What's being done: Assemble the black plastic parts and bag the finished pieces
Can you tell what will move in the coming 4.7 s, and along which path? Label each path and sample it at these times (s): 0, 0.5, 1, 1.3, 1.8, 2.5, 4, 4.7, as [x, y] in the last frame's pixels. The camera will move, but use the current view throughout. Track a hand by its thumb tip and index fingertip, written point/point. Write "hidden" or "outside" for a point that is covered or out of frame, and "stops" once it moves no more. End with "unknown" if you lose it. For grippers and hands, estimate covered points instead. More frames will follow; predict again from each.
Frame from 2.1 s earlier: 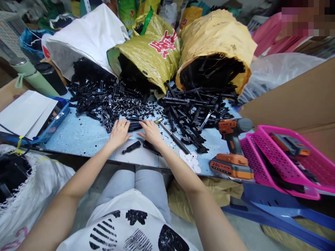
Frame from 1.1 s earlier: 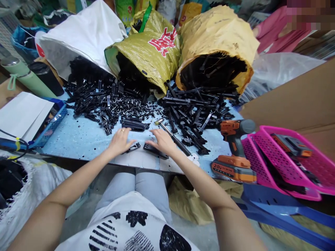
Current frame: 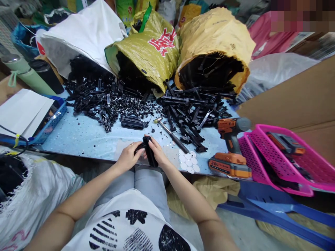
short black plastic link: [139, 147] [142, 143] [133, 145] hidden hidden hidden hidden [133, 156]
wide black plastic channel: [150, 151] [148, 145] [143, 150] [145, 148] [137, 150] [137, 151] hidden [142, 148]
long black plastic arm: hidden hidden hidden [178, 112] [160, 161] [161, 161] [163, 153] [162, 156]
left hand: [142, 149]/[143, 142] [141, 146]/[144, 137] [136, 148]/[138, 138] [138, 149]/[145, 146] [145, 153]/[147, 148] [151, 168]/[150, 151] [158, 141]/[158, 135] [128, 144]/[127, 145]
right hand: [148, 141]/[144, 135] [146, 148]/[145, 134] [154, 131]/[153, 125] [170, 117]/[171, 113] [159, 163]/[162, 160] [155, 164]/[157, 159] [164, 145]/[166, 144] [158, 144]/[156, 145]

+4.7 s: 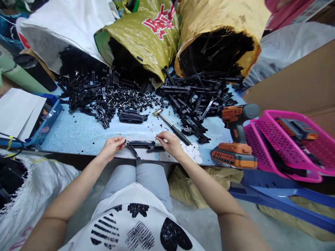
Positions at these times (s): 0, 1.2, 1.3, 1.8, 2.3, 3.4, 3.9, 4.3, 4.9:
small hammer with black handle: [172, 128] [172, 128] [172, 128] [170, 125] [176, 140] [181, 131] stops
wide black plastic channel: [141, 144] [138, 144] [138, 144] [145, 144] [142, 140] [144, 149] [151, 162] [132, 121] [130, 123]
long black plastic arm: [159, 149] [159, 149] [159, 149] [159, 149] [160, 146] [157, 157] [153, 167] hidden hidden
right hand: [158, 138]/[156, 139] [131, 150]/[126, 142] [130, 149]/[126, 142] [171, 130]/[173, 126] [179, 147]/[179, 153] [163, 156]/[168, 155] [149, 137]/[143, 129] [145, 87]/[149, 86] [143, 87]/[147, 83]

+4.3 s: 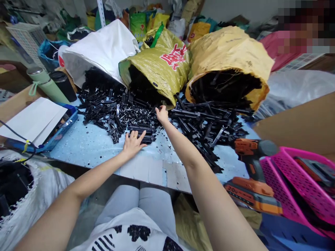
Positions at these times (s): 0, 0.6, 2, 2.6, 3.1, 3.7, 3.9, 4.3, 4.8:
short black plastic link: hidden [97, 125] [125, 142] [148, 161] [151, 162] [151, 158] [138, 164] hidden hidden
wide black plastic channel: hidden [160, 104] [158, 167] [156, 162] [157, 165] [155, 160] [149, 168] [148, 165] [142, 168]
long black plastic arm: hidden hidden hidden hidden hidden hidden hidden [194, 131] [186, 162]
left hand: [143, 143]/[141, 133] [104, 129]/[103, 127] [125, 147]/[126, 141] [148, 166]/[151, 156] [150, 168]/[156, 156] [150, 163]/[155, 155] [143, 166]/[145, 155] [146, 167]/[150, 160] [164, 165]/[168, 161]
right hand: [157, 108]/[161, 107] [156, 109]/[160, 105] [157, 159]/[154, 150] [154, 168]/[152, 153] [157, 173]/[160, 157] [155, 168]/[155, 153] [169, 150]/[167, 142] [191, 132]/[195, 130] [180, 163]/[174, 155]

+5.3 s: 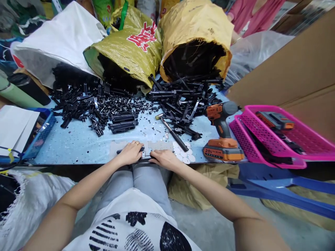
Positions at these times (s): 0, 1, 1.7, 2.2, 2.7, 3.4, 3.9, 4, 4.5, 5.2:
small hammer with black handle: [172, 132] [172, 132] [172, 132] [172, 132] [170, 131] [167, 150] [176, 138] stops
long black plastic arm: [149, 159] [148, 153] [148, 151] [153, 148] [155, 148] [152, 147] [144, 152] [144, 151] [146, 150] [157, 153]
left hand: [142, 153]/[143, 148] [143, 159]/[141, 144] [143, 150]/[143, 145] [161, 166]/[158, 148] [166, 171]/[162, 148] [166, 172]/[161, 150] [139, 158]/[135, 145] [139, 157]/[137, 144] [142, 158]/[139, 144] [141, 115]/[143, 114]
right hand: [150, 160]/[154, 157] [146, 156]/[150, 152] [147, 152]/[151, 151] [157, 140]/[158, 138] [171, 134]/[173, 134] [168, 155]/[170, 160] [145, 155]/[149, 152] [146, 154]/[149, 151] [149, 153]/[153, 149] [151, 113]/[152, 113]

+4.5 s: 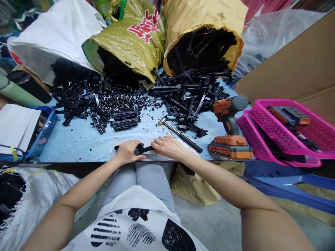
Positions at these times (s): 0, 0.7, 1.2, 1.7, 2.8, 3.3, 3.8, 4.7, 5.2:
short black plastic link: [127, 148] [127, 148] [123, 155] [123, 157] hidden hidden hidden hidden hidden
wide black plastic channel: [130, 148] [138, 148] [137, 147] [138, 147] [136, 149] [140, 154] [146, 185] [120, 132] [120, 132]
long black plastic arm: [149, 149] [160, 151] [160, 151] [160, 151] [154, 151] [153, 158] [157, 192] hidden hidden
short black plastic link: hidden hidden hidden hidden hidden hidden hidden [61, 114] [122, 138]
wide black plastic channel: hidden hidden hidden hidden hidden hidden hidden [140, 86] [144, 129]
left hand: [145, 156]/[142, 142] [143, 112]/[145, 110] [122, 141]/[121, 140] [124, 148]/[127, 143] [139, 155]/[143, 147] [136, 148]/[132, 151] [129, 193]/[148, 174] [73, 118]/[69, 116] [120, 139]/[122, 134]
right hand: [152, 151]/[156, 147] [154, 109]/[154, 109] [152, 113]/[153, 111] [150, 115]/[148, 115] [153, 155]/[149, 146] [155, 161]/[164, 155] [155, 178]/[133, 167] [136, 90]/[141, 91] [139, 138]/[140, 126]

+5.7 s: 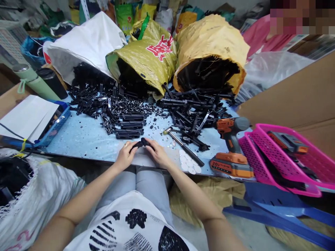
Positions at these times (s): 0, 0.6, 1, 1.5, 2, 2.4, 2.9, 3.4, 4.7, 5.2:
short black plastic link: [136, 145] [141, 143] [130, 149] hidden hidden hidden hidden [136, 158] [135, 161] hidden
wide black plastic channel: [146, 143] [145, 144] [140, 153] [134, 151] [133, 151] [132, 153] [136, 151] [143, 151] [142, 151] [144, 153]
long black plastic arm: hidden hidden hidden [162, 137] [153, 148] [150, 160] [155, 156] [161, 155] [156, 157] [156, 158]
left hand: [136, 147]/[138, 141] [139, 145]/[140, 136] [133, 148]/[131, 138] [135, 151]/[140, 146] [141, 154]/[143, 150] [147, 167]/[144, 152] [153, 156]/[151, 146] [146, 135]/[144, 136] [137, 153]/[136, 146] [147, 154]/[140, 153]
right hand: [146, 147]/[144, 139] [146, 148]/[146, 135] [152, 138]/[150, 129] [169, 147]/[160, 146] [153, 153]/[155, 150] [149, 163]/[154, 160] [154, 160]/[159, 157] [155, 118]/[155, 116] [150, 153]/[150, 154] [157, 162]/[164, 159]

